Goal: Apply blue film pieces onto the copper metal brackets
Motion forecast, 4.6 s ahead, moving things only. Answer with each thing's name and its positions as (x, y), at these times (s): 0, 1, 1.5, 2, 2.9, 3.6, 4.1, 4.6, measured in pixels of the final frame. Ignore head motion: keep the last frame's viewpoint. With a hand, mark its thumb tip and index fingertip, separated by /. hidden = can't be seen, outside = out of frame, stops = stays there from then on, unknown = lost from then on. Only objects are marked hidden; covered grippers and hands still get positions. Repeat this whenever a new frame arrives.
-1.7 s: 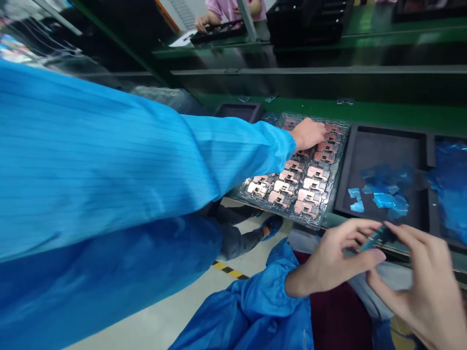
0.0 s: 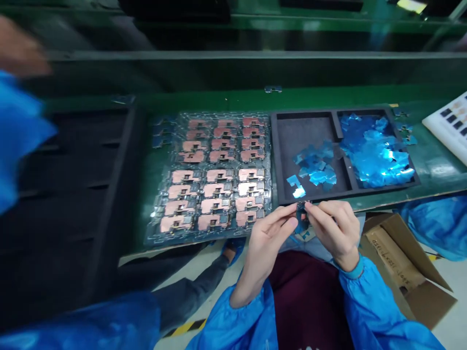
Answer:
copper metal bracket: (301, 210) (278, 193) (221, 103) (230, 120) hidden (226, 121) stops
copper metal bracket: (273, 89) (273, 89) (273, 89) (273, 89) (303, 78) (325, 175) (315, 195) (303, 194)
left hand: (299, 218)/(298, 206) (275, 192)/(271, 188) (218, 103)/(224, 102) (230, 117)/(233, 119) (309, 84)/(304, 79) (313, 190)/(312, 185) (310, 205)/(310, 201) (302, 206)/(304, 193)
right hand: (311, 213)/(304, 206) (340, 217)/(336, 219) (341, 156)/(343, 139) (342, 163)/(343, 146) (348, 173)/(347, 157) (322, 178)/(323, 178) (325, 189)/(320, 194) (316, 192)/(312, 181)

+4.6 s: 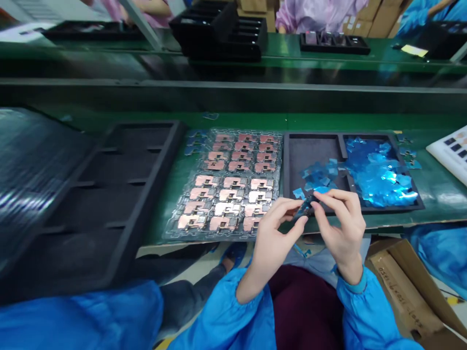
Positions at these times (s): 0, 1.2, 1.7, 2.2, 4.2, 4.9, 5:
copper metal bracket: (306, 203) (301, 206) (292, 202) (289, 212) (222, 131) (222, 135) (222, 135)
blue film piece: hidden (301, 219) (298, 217) (341, 180) hidden hidden hidden
left hand: (304, 217)/(307, 205) (297, 211)/(295, 203) (283, 192)/(279, 180) (291, 203)/(288, 205) (219, 132)/(224, 133) (222, 165)/(226, 159) (222, 163)/(223, 158)
right hand: (318, 204)/(314, 193) (308, 228)/(299, 225) (309, 248)/(310, 252) (341, 181)/(340, 176) (294, 207)/(290, 200) (300, 208)/(294, 202) (301, 208)/(295, 203)

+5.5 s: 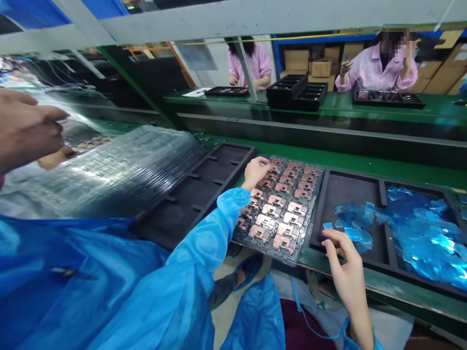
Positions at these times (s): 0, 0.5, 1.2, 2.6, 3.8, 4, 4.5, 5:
copper metal bracket: hidden hidden hidden (261, 152) (319, 232) (321, 233) stops
left hand: (271, 167)/(269, 164) (271, 177)/(276, 173) (273, 172)/(279, 171) (261, 150)/(261, 150) (319, 240)/(317, 232) (320, 239)/(319, 231) (320, 241)/(320, 228) (318, 244)/(316, 233)
right hand: (328, 241)/(322, 235) (339, 248)/(331, 242) (355, 254)/(347, 247) (350, 248)/(345, 245) (329, 225)/(322, 237) (338, 223)/(323, 229) (329, 236)/(323, 222) (328, 242)/(323, 233)

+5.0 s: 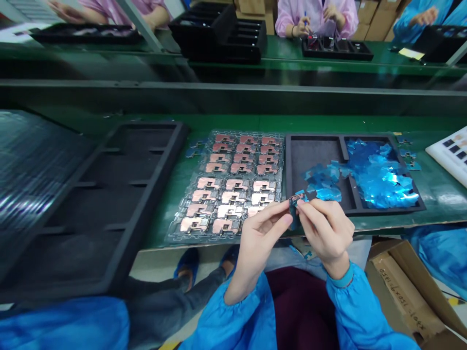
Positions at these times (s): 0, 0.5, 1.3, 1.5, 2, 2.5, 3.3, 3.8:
copper metal bracket: (296, 204) (284, 199) (279, 197) (285, 199) (288, 208) (259, 202) (222, 156) (217, 158)
blue film piece: hidden (287, 212) (333, 172) hidden hidden hidden hidden hidden
left hand: (292, 216)/(289, 205) (279, 203)/(277, 196) (276, 198)/(271, 192) (283, 200)/(275, 193) (288, 204)/(283, 203) (262, 210)/(264, 191) (217, 164)/(227, 158) (211, 152)/(219, 154)
right hand: (302, 210)/(295, 204) (300, 224)/(289, 222) (336, 177)/(335, 168) (307, 193)/(306, 178) (287, 201)/(290, 205) (263, 194)/(270, 199) (278, 191)/(280, 178) (278, 185)/(278, 175)

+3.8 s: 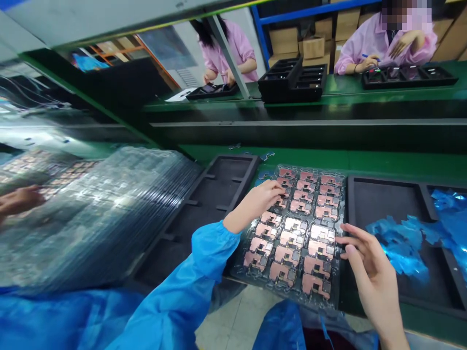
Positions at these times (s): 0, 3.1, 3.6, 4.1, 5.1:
copper metal bracket: hidden (360, 284) (345, 282) (339, 271) (349, 273)
left hand: (278, 188)/(283, 189) (364, 323)/(353, 286) (345, 297)/(333, 272) (338, 276)/(332, 260) (346, 273)/(334, 267)
right hand: (351, 247)/(347, 230) (362, 295)/(366, 276) (359, 306)/(348, 296) (371, 327)/(362, 332) (348, 287)/(345, 269)

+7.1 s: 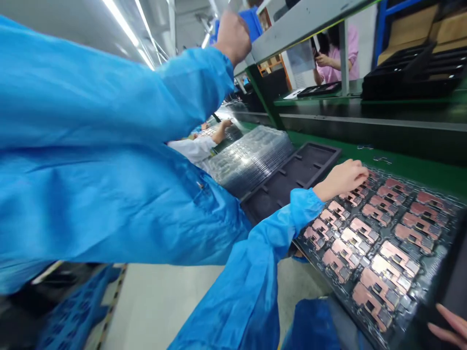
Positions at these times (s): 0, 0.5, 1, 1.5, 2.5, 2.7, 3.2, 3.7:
copper metal bracket: (382, 159) (382, 159) (420, 152) outside outside outside outside outside
left hand: (366, 177)/(369, 181) (392, 160)/(390, 153) (412, 159)/(411, 157) outside outside outside outside (466, 341)/(443, 311)

